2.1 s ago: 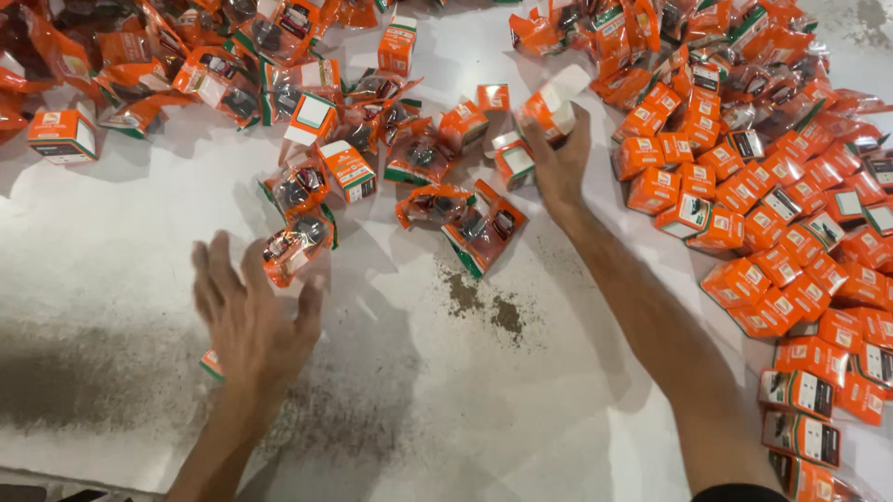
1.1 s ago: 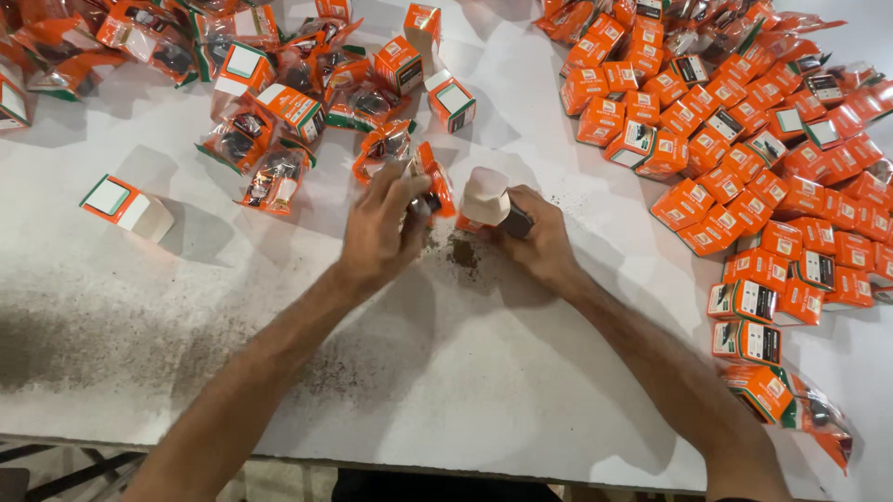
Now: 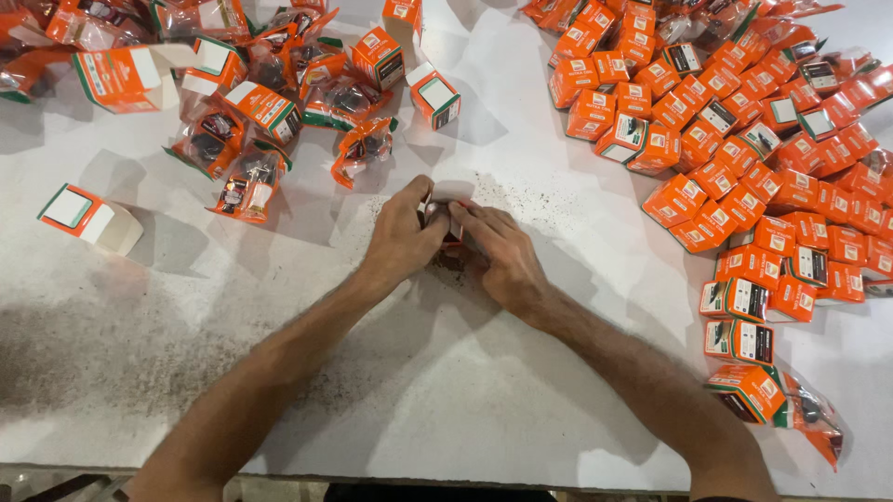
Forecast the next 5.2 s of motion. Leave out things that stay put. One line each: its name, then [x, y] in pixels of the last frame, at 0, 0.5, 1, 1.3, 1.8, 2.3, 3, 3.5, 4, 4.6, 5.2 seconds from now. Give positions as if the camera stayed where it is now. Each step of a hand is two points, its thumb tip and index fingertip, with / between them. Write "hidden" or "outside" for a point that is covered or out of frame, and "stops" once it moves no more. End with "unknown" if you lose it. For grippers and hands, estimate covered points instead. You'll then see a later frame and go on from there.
small orange carton: [452, 230] [449, 229] [450, 234] [453, 232] [574, 143] stops
small orange carton: [434, 96] [434, 96] [434, 96] [434, 96] [449, 94] [463, 213] [470, 220] [459, 226] [458, 231] [442, 225] [447, 228]
orange and clear plastic packet with black part: [363, 149] [363, 149] [363, 149] [363, 149] [363, 149] [364, 114] [440, 229] [446, 216] [440, 210] [435, 215] hidden
left hand: [441, 210]/[434, 205] [452, 212]/[444, 204] [444, 240]/[445, 224] [440, 258]/[441, 249] [463, 124]/[450, 53] [385, 138]/[371, 111] [435, 238]/[432, 229] [448, 232]/[443, 217] [439, 209]/[419, 182] [420, 200]/[436, 206] [447, 249]/[452, 214]
right hand: [466, 251]/[457, 205] [457, 248]/[465, 216] [462, 252]/[466, 202] [465, 253]/[459, 234] [485, 209]/[518, 160] [458, 237]/[466, 190] [454, 250]/[460, 211] [460, 246]/[460, 213] [450, 252]/[458, 206] [471, 255]/[451, 211] [457, 257]/[474, 203]

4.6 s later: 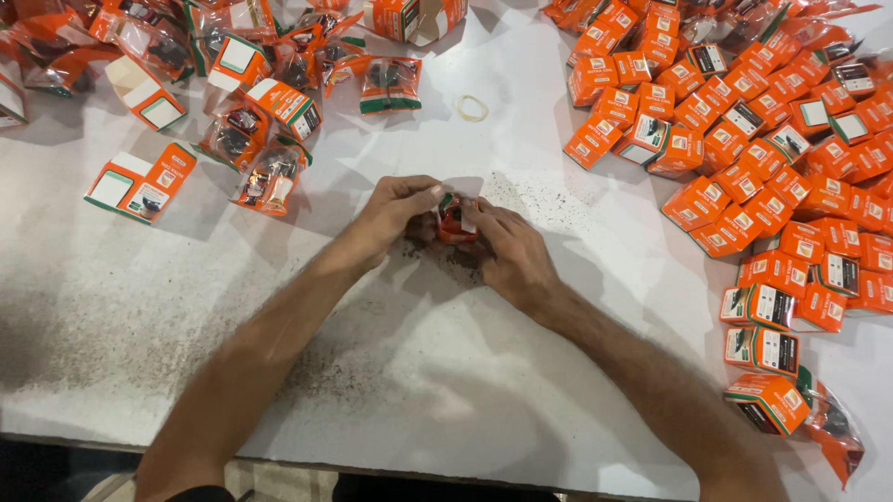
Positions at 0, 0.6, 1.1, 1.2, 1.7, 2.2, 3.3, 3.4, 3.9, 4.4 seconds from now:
small orange carton: [458, 223] [463, 226] [467, 224] [467, 224] [554, 144] stops
small orange carton: [285, 107] [285, 107] [285, 107] [285, 107] [302, 118] [477, 218] [470, 233] [476, 242] [468, 231] [462, 224]
orange and clear plastic packet with black part: [271, 177] [271, 177] [271, 177] [271, 177] [271, 177] [271, 177] [437, 221] [452, 233] [450, 220] [452, 218]
left hand: [437, 198]/[452, 204] [462, 247]/[468, 212] [450, 243]/[467, 230] [445, 247]/[467, 232] [323, 140]/[290, 98] [381, 203]/[396, 157] [431, 233]/[436, 225] [450, 238]/[460, 234] [460, 239]/[459, 230] [463, 207]/[457, 202]
right hand: [486, 254]/[467, 210] [471, 256]/[490, 202] [480, 251]/[485, 197] [478, 254]/[474, 202] [477, 224]/[495, 170] [473, 243]/[481, 201] [463, 253]/[466, 213] [461, 263]/[463, 217] [467, 258]/[474, 199] [470, 247]/[484, 198]

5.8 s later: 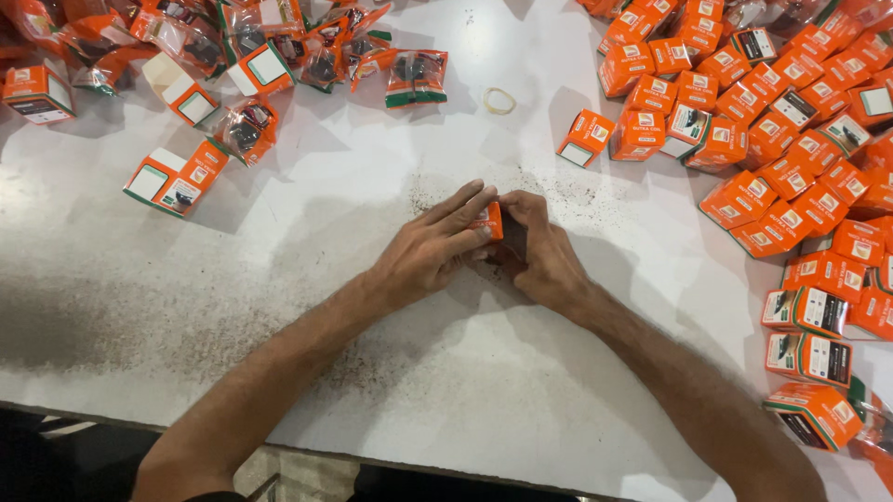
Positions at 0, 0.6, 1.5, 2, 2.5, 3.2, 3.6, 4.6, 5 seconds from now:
small orange carton: [586, 137] [611, 100] stops
small orange carton: [490, 223] [593, 136] stops
small orange carton: [261, 71] [261, 71] [502, 194] [496, 206] [508, 211] [496, 211] stops
orange and clear plastic packet with black part: [416, 78] [416, 78] [416, 57] [424, 134] [500, 206] [496, 196] [489, 201] hidden hidden
left hand: [473, 249]/[479, 239] [374, 141]/[358, 96] [426, 91]/[430, 48] [434, 165]/[430, 142] [493, 222]/[499, 188] [495, 187]/[491, 172] [487, 192]/[495, 178] [490, 229]/[500, 200] [489, 220]/[491, 207]
right hand: [499, 252]/[507, 195] [572, 161]/[610, 115] [498, 219]/[519, 170] [490, 236]/[501, 190] [500, 236]/[505, 187] [498, 232]/[506, 182] [510, 236]/[506, 181] [505, 237]/[523, 200] [509, 240]/[521, 202]

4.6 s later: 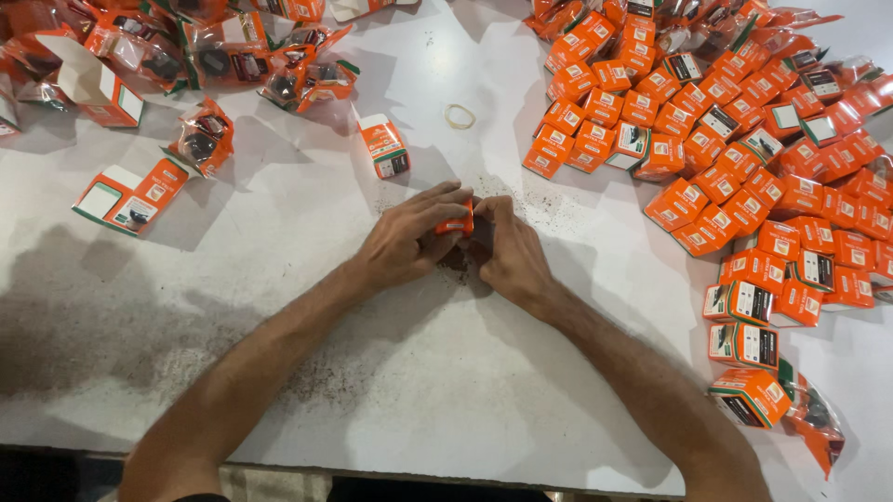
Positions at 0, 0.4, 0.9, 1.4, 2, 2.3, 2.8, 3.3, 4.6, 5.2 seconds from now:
small orange carton: [458, 220] [461, 222] [491, 184] [616, 95] stops
small orange carton: [384, 145] [384, 145] [384, 145] [478, 194] [461, 207] [459, 212] [469, 214] [468, 217] [448, 221] [459, 222]
orange and clear plastic packet with black part: [328, 79] [328, 79] [328, 79] [328, 79] [370, 138] [401, 180] [457, 206] [461, 210] hidden hidden
left hand: [453, 239]/[462, 211] [452, 231]/[453, 218] [432, 223]/[435, 188] [439, 220]/[468, 166] [378, 149]/[366, 125] [408, 201]/[392, 185] [461, 224]/[462, 199] [458, 214]/[452, 211] [447, 211]/[452, 198] [454, 240]/[448, 232]
right hand: [469, 246]/[484, 210] [473, 249]/[482, 213] [489, 208]/[509, 159] [493, 200]/[498, 158] [455, 233]/[466, 189] [454, 243]/[463, 209] [456, 244]/[457, 206] [459, 244]/[468, 190] [467, 249]/[461, 210] [462, 247]/[476, 203]

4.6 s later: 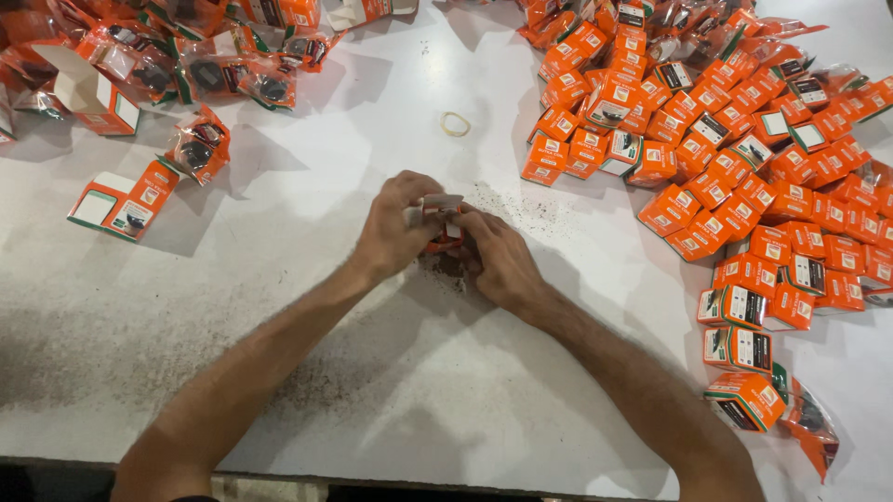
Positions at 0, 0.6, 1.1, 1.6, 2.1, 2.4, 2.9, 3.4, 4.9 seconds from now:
small orange carton: [444, 227] [455, 229] [499, 169] [495, 144] stops
small orange carton: [123, 202] [123, 202] [123, 202] [411, 244] [421, 229] [456, 234] [439, 229] stops
orange and clear plastic packet with black part: [198, 145] [198, 145] [198, 145] [198, 145] [258, 145] [428, 226] [435, 223] [428, 217] hidden
left hand: [443, 217]/[447, 204] [450, 246]/[444, 238] [290, 221]/[253, 174] [381, 275]/[395, 235] [265, 158]/[265, 137] [402, 233]/[402, 226] [438, 234]/[435, 222] [424, 211]/[418, 198] [428, 245]/[425, 231]
right hand: [463, 255]/[457, 217] [458, 253]/[472, 210] [485, 199]/[517, 155] [418, 251]/[407, 216] [415, 251]/[429, 207] [431, 255]/[433, 218] [437, 251]/[441, 207] [443, 253]/[450, 198] [441, 249]/[446, 197]

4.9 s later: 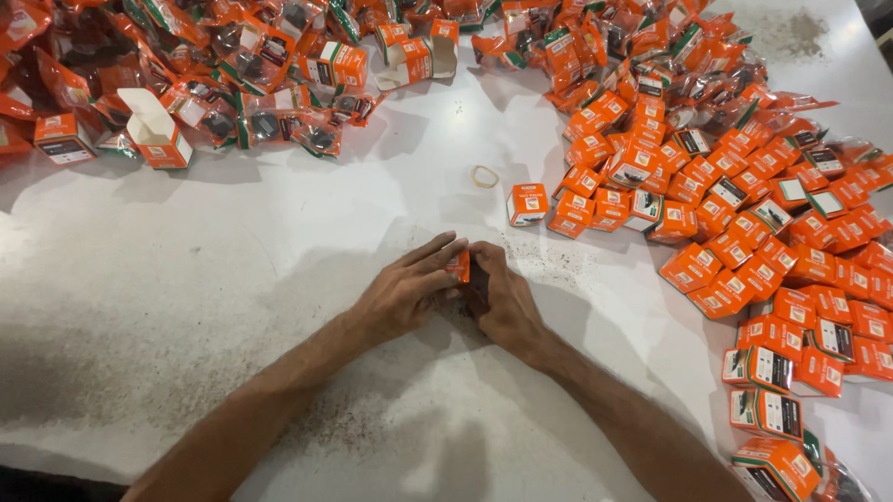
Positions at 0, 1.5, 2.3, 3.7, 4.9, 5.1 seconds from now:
small orange carton: [466, 269] [541, 134] stops
small orange carton: [407, 61] [474, 224] [473, 245] [451, 239] [465, 243] [463, 239]
orange and clear plastic packet with black part: [318, 135] [318, 135] [461, 245] [448, 233] hidden hidden
left hand: [454, 290]/[453, 276] [401, 171]/[410, 140] [445, 262]/[460, 237] [433, 227]/[448, 229] [450, 262]/[459, 251] [444, 263]/[457, 250]
right hand: [465, 293]/[474, 244] [464, 249]/[483, 198] [471, 269]/[460, 228] [476, 272]/[457, 231] [458, 267]/[479, 224] [460, 276]/[468, 212]

